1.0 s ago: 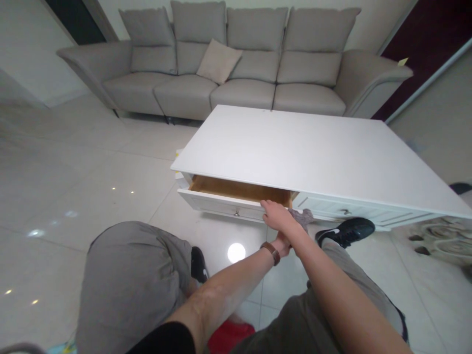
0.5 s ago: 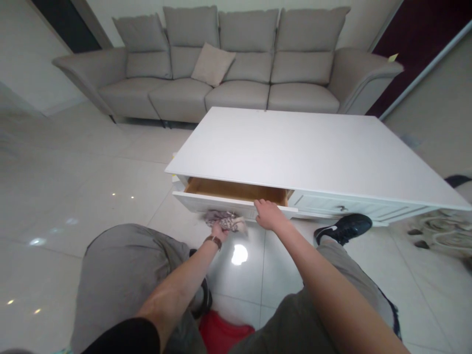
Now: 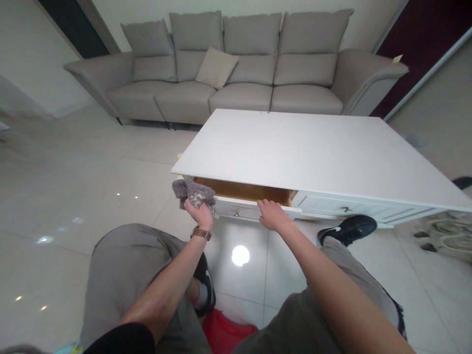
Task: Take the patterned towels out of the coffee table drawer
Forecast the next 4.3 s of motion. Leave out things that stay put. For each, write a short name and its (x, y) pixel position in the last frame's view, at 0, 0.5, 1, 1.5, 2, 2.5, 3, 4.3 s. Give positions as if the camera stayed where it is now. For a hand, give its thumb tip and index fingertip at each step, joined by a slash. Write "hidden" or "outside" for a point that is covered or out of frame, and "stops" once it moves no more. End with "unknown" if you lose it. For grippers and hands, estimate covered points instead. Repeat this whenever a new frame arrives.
grey and cream patterned towels: (195, 194) (260, 201) (219, 196) (240, 200) (260, 204) (272, 204) (270, 204) (243, 200)
left hand: (202, 201)/(199, 194) (280, 212)/(279, 203) (230, 203)/(233, 197) unknown
right hand: (263, 216)/(259, 206) (286, 212)/(284, 211) (286, 214)/(282, 206) (298, 216)/(295, 207) (306, 221)/(304, 210) (300, 216)/(303, 210) (298, 216)/(301, 208) (268, 210)/(270, 202)

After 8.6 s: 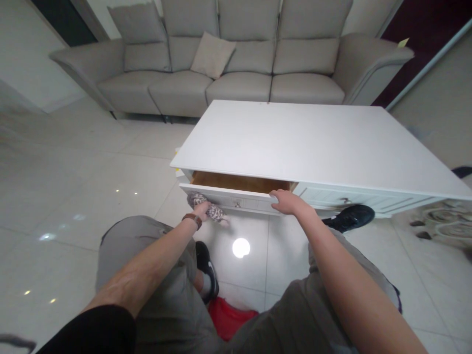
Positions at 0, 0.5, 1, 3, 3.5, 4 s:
grey and cream patterned towels: (209, 209) (216, 212) (223, 215) hidden hidden (252, 200)
right hand: (274, 205)/(270, 196) (272, 203)/(270, 196) (267, 198)/(269, 195) (265, 188)/(270, 195) stops

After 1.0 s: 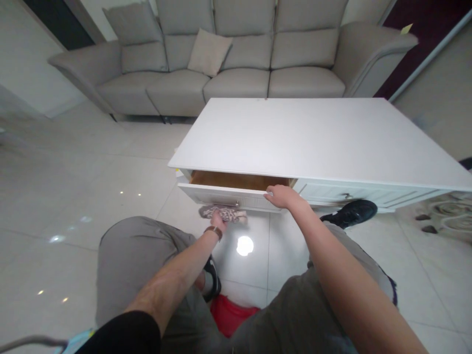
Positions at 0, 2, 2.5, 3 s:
grey and cream patterned towels: (223, 213) hidden hidden (251, 198)
right hand: (265, 194)/(267, 192) (263, 184)/(269, 191) stops

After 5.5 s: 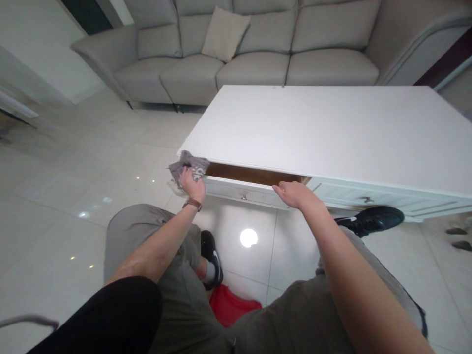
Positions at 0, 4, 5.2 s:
right hand: (274, 186)/(280, 191) (289, 178)/(291, 185) (280, 187)/(287, 161)

